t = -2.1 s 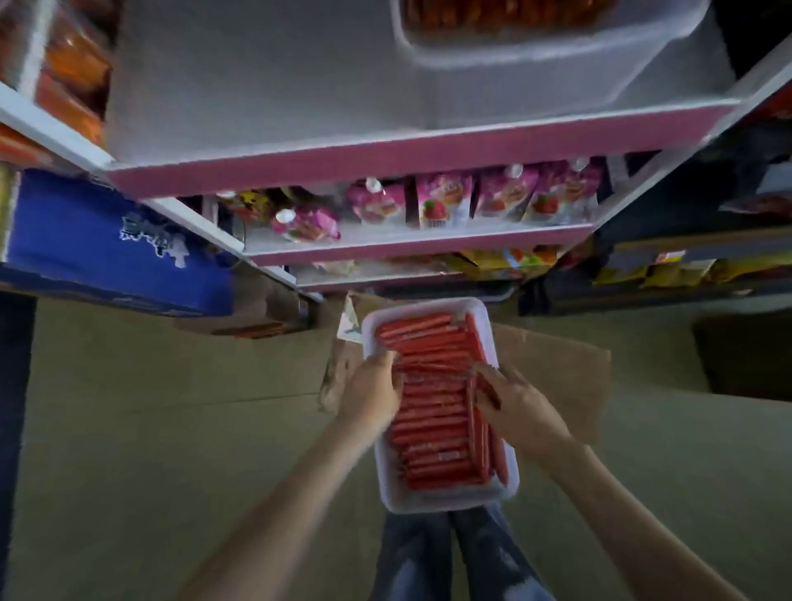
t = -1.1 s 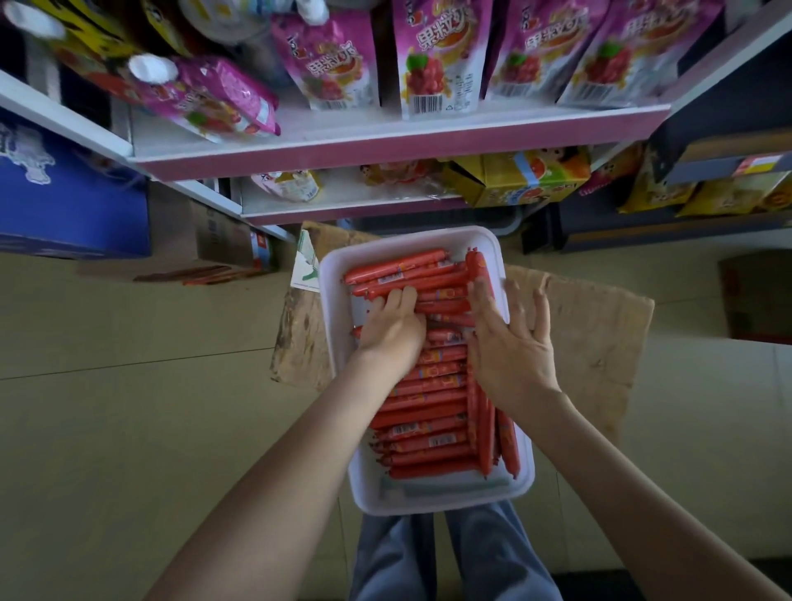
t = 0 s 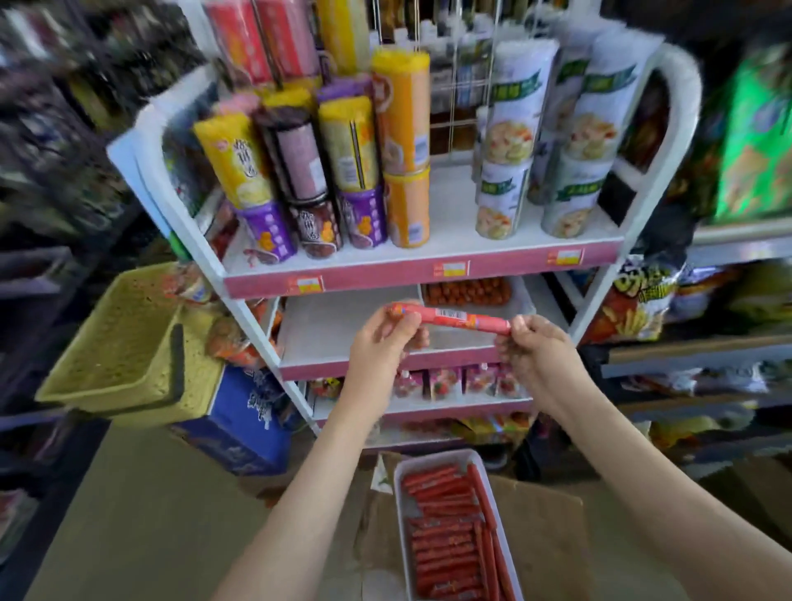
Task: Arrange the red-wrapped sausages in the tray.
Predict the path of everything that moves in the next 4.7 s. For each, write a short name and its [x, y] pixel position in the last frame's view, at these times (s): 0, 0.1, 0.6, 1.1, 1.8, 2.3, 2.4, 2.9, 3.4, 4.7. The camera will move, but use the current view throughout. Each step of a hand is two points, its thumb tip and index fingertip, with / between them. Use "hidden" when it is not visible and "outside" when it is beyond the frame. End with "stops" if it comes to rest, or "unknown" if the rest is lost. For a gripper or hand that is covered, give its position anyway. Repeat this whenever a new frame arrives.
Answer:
red-wrapped sausage: [450, 318] [446, 307] [479, 294] [488, 301] [454, 298] [477, 307] [482, 308] [484, 388] [469, 479] [473, 495]
red-wrapped sausage: hidden hidden hidden hidden hidden hidden hidden hidden [444, 498] [445, 423]
left hand: [425, 314]/[427, 310] [435, 298]/[439, 291] [477, 295]/[469, 283] [470, 316]/[469, 300] [469, 303]/[465, 272] [472, 337]/[458, 277] [475, 365]/[469, 302] [435, 424]/[429, 395] [423, 511]/[428, 495] [432, 430]/[431, 423]
right hand: [511, 321]/[513, 332] [508, 309]/[509, 320] [475, 299]/[482, 282] [539, 270]/[548, 262] [445, 331]/[443, 293] [471, 309]/[473, 261] [483, 308]/[475, 269] [482, 387]/[493, 344] [474, 503]/[465, 475] [487, 412]/[489, 418]

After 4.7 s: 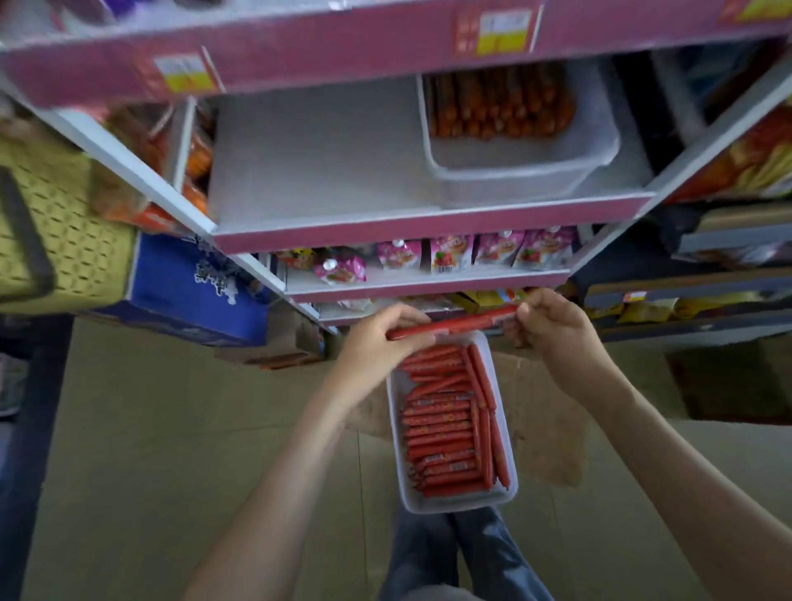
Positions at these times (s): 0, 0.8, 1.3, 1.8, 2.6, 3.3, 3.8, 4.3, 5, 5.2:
red-wrapped sausage: [453, 325] [577, 105] [680, 153] hidden [735, 107] [585, 250] [519, 317] [473, 373] hidden hidden
red-wrapped sausage: [437, 387] [437, 387] [437, 387] [437, 387] [437, 387] [437, 387] [437, 387] [437, 387] [439, 378] [446, 372]
right hand: [517, 308]/[519, 319] [582, 187]/[596, 177] unknown

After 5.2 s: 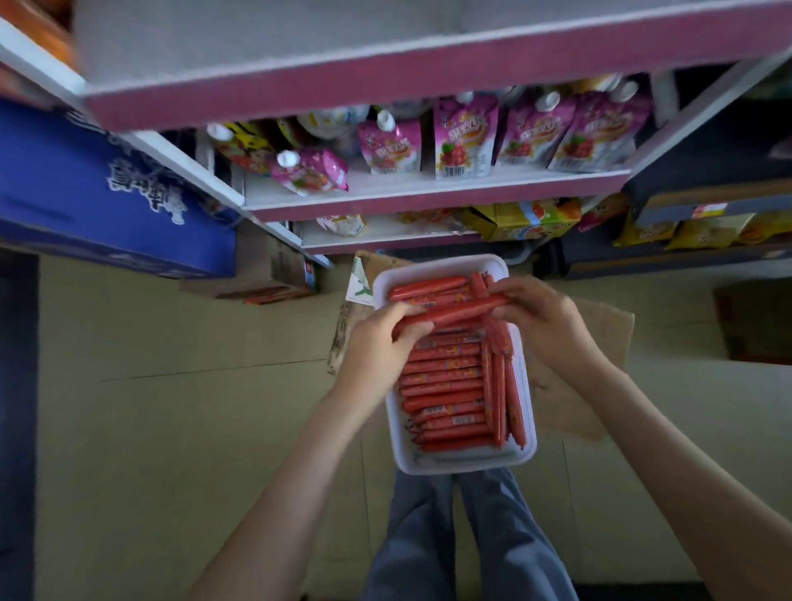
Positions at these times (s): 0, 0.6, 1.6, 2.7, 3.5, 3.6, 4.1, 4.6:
red-wrapped sausage: [452, 312] hidden hidden hidden hidden hidden hidden [494, 302]

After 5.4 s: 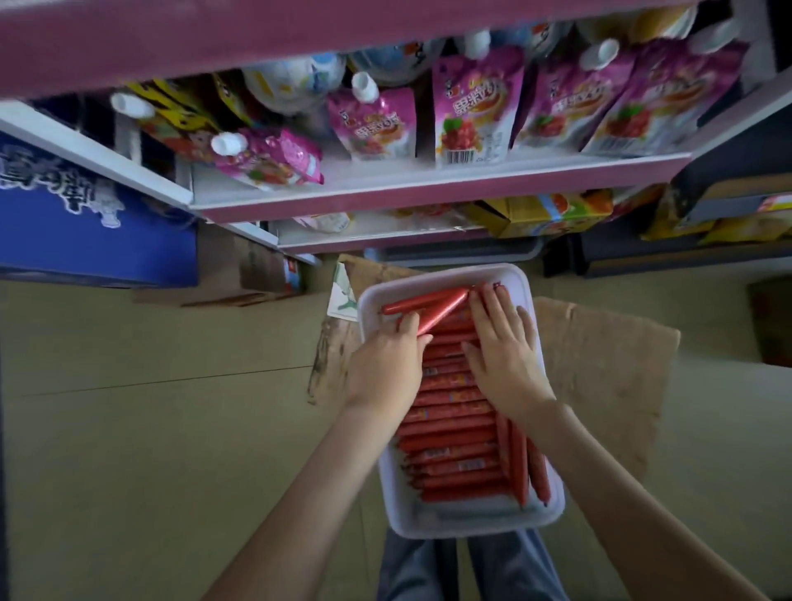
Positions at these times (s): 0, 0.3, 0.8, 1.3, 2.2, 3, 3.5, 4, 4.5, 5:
red-wrapped sausage: [436, 315] [487, 347] hidden hidden hidden hidden hidden [594, 371] hidden hidden
red-wrapped sausage: hidden hidden hidden hidden hidden hidden [435, 313] [435, 313] [435, 313] [413, 332]
left hand: [430, 328]/[415, 311] [465, 375]/[472, 327] unknown
right hand: [468, 338]/[474, 293] [567, 322]/[559, 290] unknown

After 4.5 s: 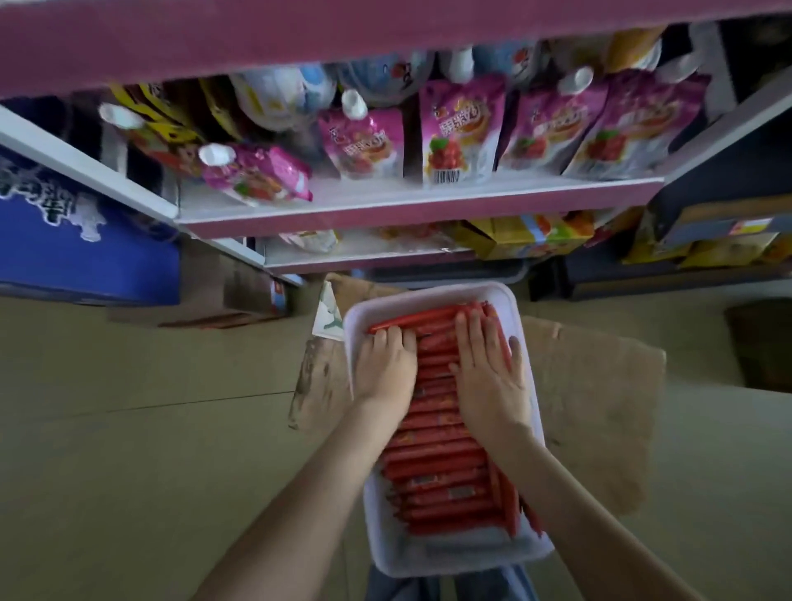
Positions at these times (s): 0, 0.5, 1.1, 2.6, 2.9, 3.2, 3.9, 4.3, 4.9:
red-wrapped sausage: [428, 328] [401, 347] hidden hidden hidden hidden hidden hidden [664, 398]
left hand: [400, 342]/[402, 330] [375, 356]/[369, 336] unknown
right hand: [463, 362]/[468, 321] [451, 360]/[463, 304] unknown

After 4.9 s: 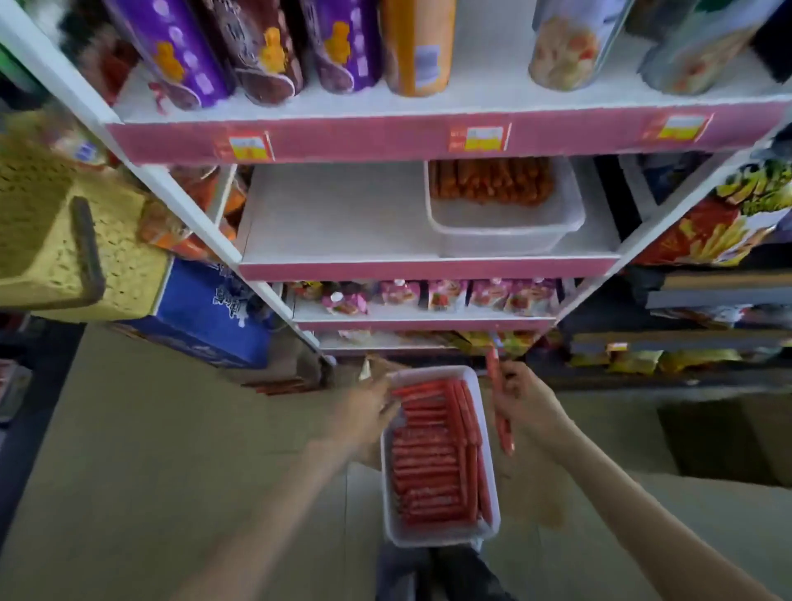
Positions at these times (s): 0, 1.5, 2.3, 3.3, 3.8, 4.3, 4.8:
red-wrapped sausage: [423, 401] [420, 406] [475, 248] [468, 82] [529, 200] [503, 236] [516, 365]
left hand: [398, 398]/[395, 381] [414, 403]/[407, 392] [366, 221]/[411, 220] [486, 88]/[462, 37] [474, 117]/[486, 125] [495, 249]/[509, 171] [412, 361]/[403, 356]
right hand: [484, 389]/[492, 373] [442, 418]/[447, 391] [573, 245]/[545, 259] [499, 197]/outside [490, 215]/[498, 137] [471, 258]/[468, 198] [503, 343]/[521, 299]

